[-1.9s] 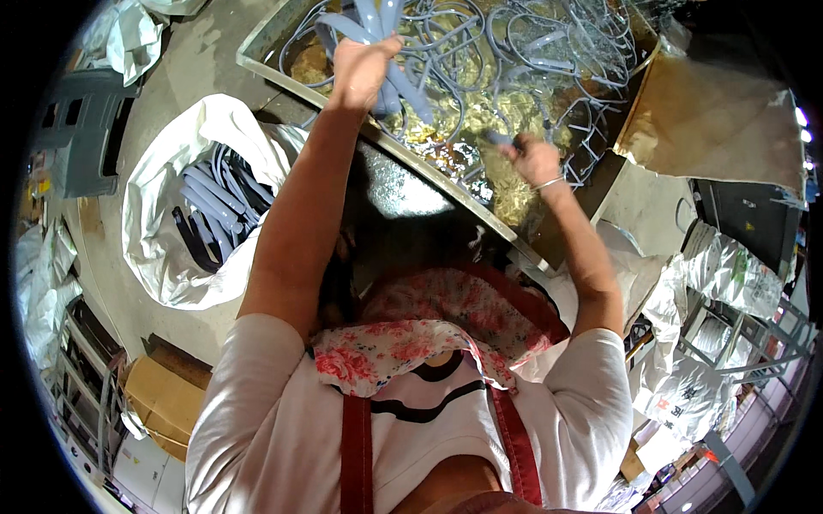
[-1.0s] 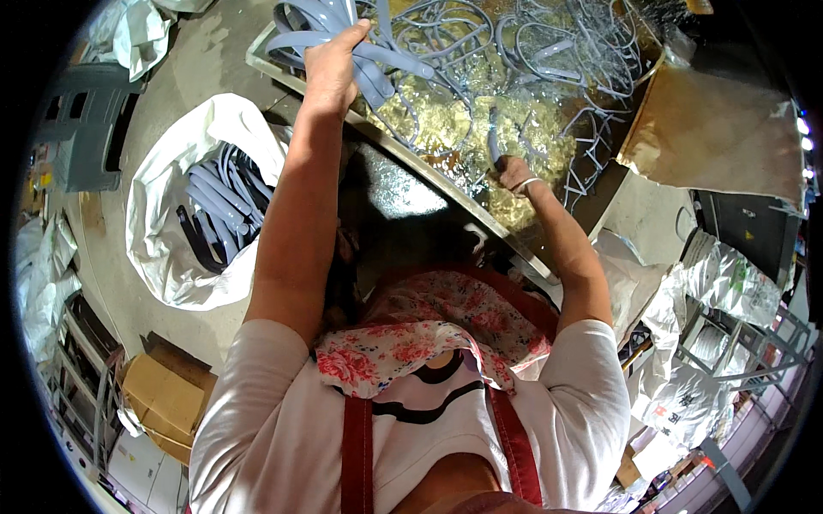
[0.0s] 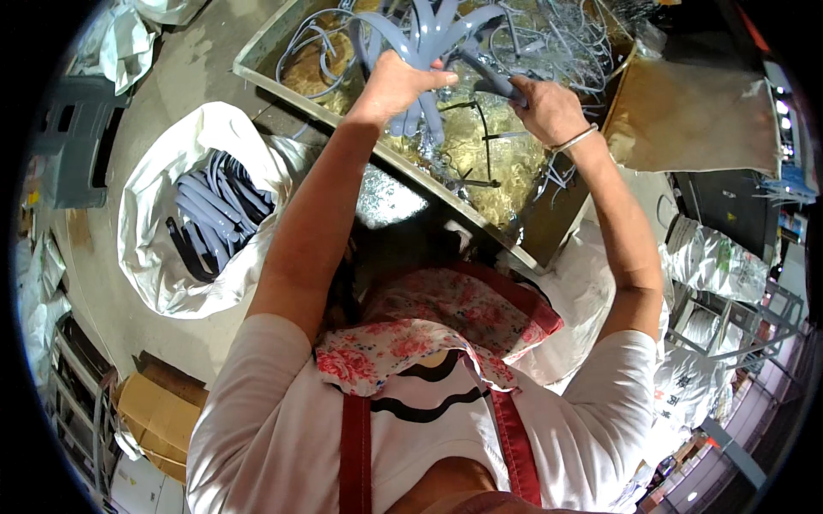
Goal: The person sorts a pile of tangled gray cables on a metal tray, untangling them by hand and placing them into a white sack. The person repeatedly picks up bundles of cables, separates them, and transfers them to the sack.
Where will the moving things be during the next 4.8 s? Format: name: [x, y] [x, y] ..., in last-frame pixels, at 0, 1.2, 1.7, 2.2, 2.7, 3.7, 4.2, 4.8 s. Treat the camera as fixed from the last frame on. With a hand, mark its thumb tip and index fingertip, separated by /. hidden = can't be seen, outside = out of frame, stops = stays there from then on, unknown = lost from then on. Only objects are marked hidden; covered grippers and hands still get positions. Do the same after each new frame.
bundle of gray plastic strips: [422, 54] [408, 67] [400, 70] [368, 67] [448, 64] [435, 76] [399, 64] [437, 94]
thin gray plastic scrap: hidden hidden hidden hidden hidden [438, 175] [529, 184] hidden
left hand: [451, 80]/[437, 67] [394, 32]/[396, 29] [369, 29]/[385, 31] [368, 31]/[376, 29] [470, 90]/[472, 83] [395, 44]/[417, 47] [392, 38]/[399, 37] [400, 43]/[425, 47]
right hand: [519, 103]/[513, 83] [496, 143]/[517, 130] [458, 111]/[476, 88] [510, 112]/[514, 111] [490, 91]/[496, 53] [455, 128]/[466, 65] [534, 169]/[535, 137] [654, 366]/[676, 365]

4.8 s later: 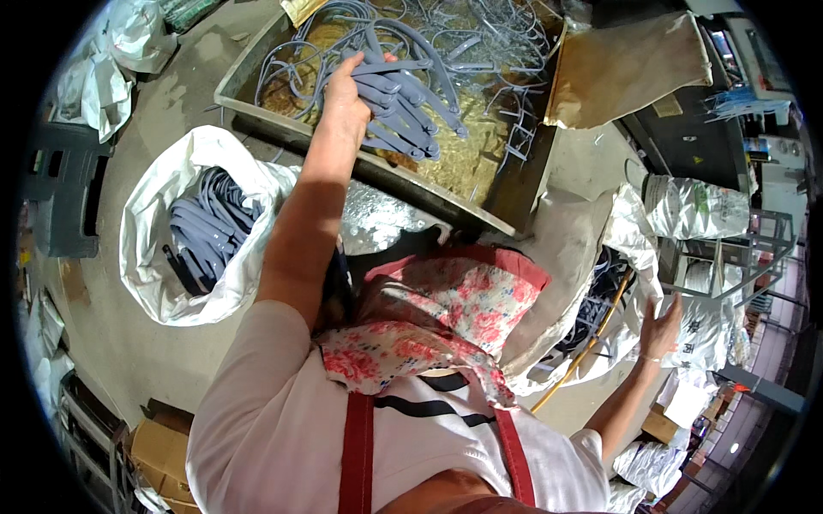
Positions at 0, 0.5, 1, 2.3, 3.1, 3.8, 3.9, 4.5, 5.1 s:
bundle of gray plastic strips: [392, 90] [388, 89] [409, 93] [401, 120] [391, 115] [316, 66] [302, 71] [208, 233] [207, 217]
left hand: [356, 53]/[376, 54] [348, 49]/[371, 50] [420, 103]/[430, 101] [398, 78]/[434, 68] [392, 61]/[421, 78] [265, 83]/[259, 62] [264, 92]/[239, 71] [191, 239]/[190, 248] [232, 216]/[197, 218]
right hand: [654, 295]/[675, 289] [580, 150]/[573, 154] [484, 33]/[457, 51] [432, 218]/[413, 202] [448, 104]/[440, 101] [384, 75]/[385, 67] [370, 72]/[373, 64] [261, 198]/[273, 183] [232, 196]/[246, 179]

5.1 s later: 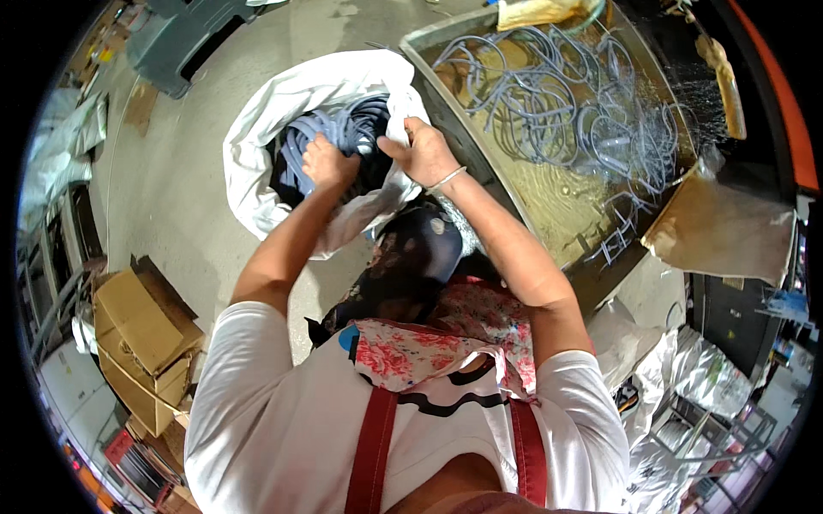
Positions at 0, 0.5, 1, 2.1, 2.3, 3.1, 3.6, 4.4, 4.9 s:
bundle of gray plastic strips: hidden hidden hidden [598, 140] [583, 124] [550, 86] [556, 130] [491, 76] [487, 77]
left hand: [354, 157]/[320, 135] [492, 168]/[489, 132] [505, 164]/[507, 142] [567, 148]/[559, 127] [551, 117]/[555, 133] [562, 120]/[551, 120] [560, 115]/[554, 139] [524, 85]/[526, 89] [520, 84]/[520, 89]
right hand: [385, 144]/[404, 138] [484, 110]/[480, 102] [528, 184]/[525, 166] [645, 155]/[632, 164] [629, 155]/[620, 154] [572, 193]/[579, 193] [617, 119]/[615, 118] [527, 85]/[538, 96] [520, 111]/[521, 114]

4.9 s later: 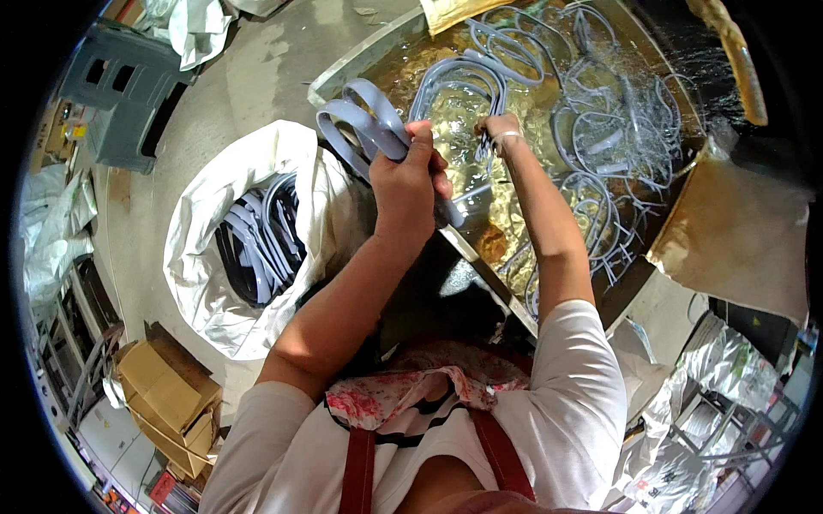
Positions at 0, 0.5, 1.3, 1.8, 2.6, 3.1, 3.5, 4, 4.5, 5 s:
bundle of gray plastic strips: [379, 135] [502, 128] [512, 176] [521, 159] [572, 205] [543, 209] [543, 220] [537, 222] [552, 246] [386, 208]
left hand: [426, 131]/[432, 134] [538, 163]/[526, 151] [516, 132]/[524, 141] [528, 144]/[540, 158] [566, 260]/[574, 239] [527, 154]/[521, 159] [511, 137]/[540, 168] [552, 224]/[567, 200] [560, 280]/[587, 272] [225, 279]/[306, 210]
right hand: [481, 124]/[482, 127] [539, 178]/[576, 162] [521, 237]/[528, 228] [664, 225]/[668, 211] [634, 166]/[620, 168] [627, 262]/[621, 265] [509, 349]/[534, 311] [500, 342]/[513, 319] [595, 246]/[573, 217] [475, 204]/[480, 204]

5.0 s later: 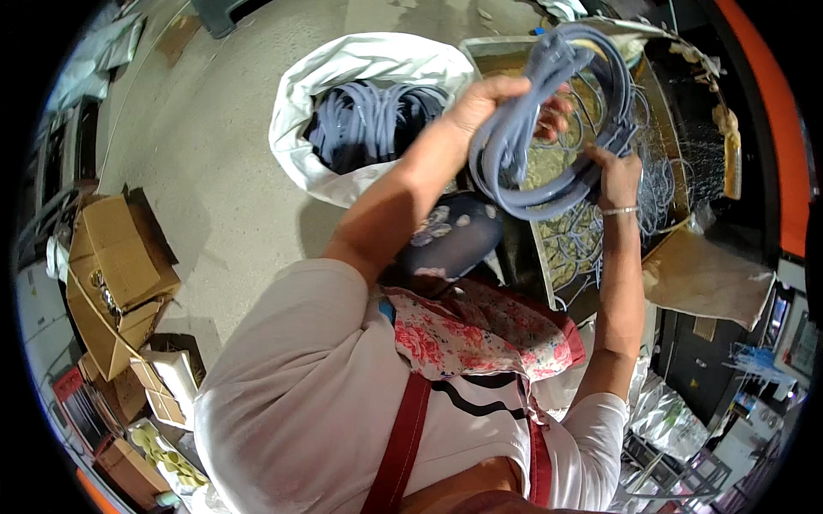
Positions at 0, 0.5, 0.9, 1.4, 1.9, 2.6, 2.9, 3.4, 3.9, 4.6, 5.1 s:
bundle of gray plastic strips: [553, 122] [365, 123] [363, 116] [364, 113] [376, 111] [380, 116] stops
bundle of gray plastic strips: hidden hidden hidden hidden hidden hidden hidden [580, 134] [571, 125] [590, 124] [539, 98]
left hand: [523, 79]/[568, 88] [294, 135]/[287, 121] [301, 119]/[305, 113] [296, 115]/[301, 100] [281, 94]/[258, 80] [577, 182]/[577, 173] [574, 195]/[577, 186] [579, 151]/[570, 155] [563, 120]/[566, 132] [589, 139]/[579, 134] [561, 102]/[555, 104]
right hand: [591, 146]/[590, 149] [403, 117]/[427, 108] [401, 124]/[426, 97] [399, 105]/[425, 87] [343, 124]/[374, 95] [551, 174]/[553, 166] [541, 186]/[539, 178] [631, 195]/[650, 185] [573, 186]/[574, 179] [632, 147]/[630, 144] [522, 139]/[535, 129]

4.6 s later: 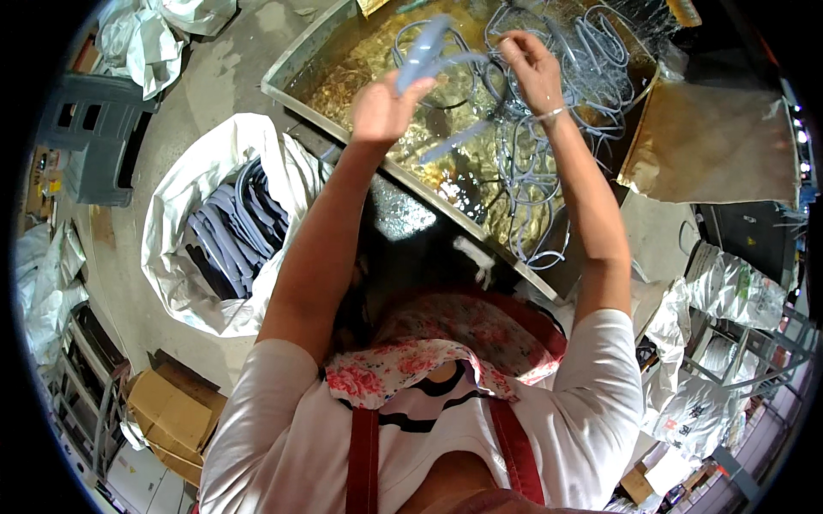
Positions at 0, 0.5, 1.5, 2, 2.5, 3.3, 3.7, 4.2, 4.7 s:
bundle of gray plastic strips: [422, 64] [346, 87] [449, 121] [407, 109] [424, 115] [403, 91] [456, 116] [411, 76] [465, 94]
thin gray plastic scrap: hidden hidden [593, 152] [717, 237] [663, 224] stops
left hand: [431, 85]/[421, 85] [371, 70]/[375, 73] [466, 93]/[470, 96] [406, 74]/[419, 77] [434, 78]/[447, 93] [432, 87]/[431, 70] [498, 130]/[472, 137] [452, 87]/[454, 80] [476, 116]/[465, 107]
right hand: [505, 45]/[505, 42] [408, 109]/[416, 88] [625, 99]/[626, 97] [750, 258]/[751, 274] [559, 130]/[556, 139] [539, 179]/[550, 178] [486, 155]/[504, 143] [556, 205]/[553, 186] [566, 146]/[566, 135]

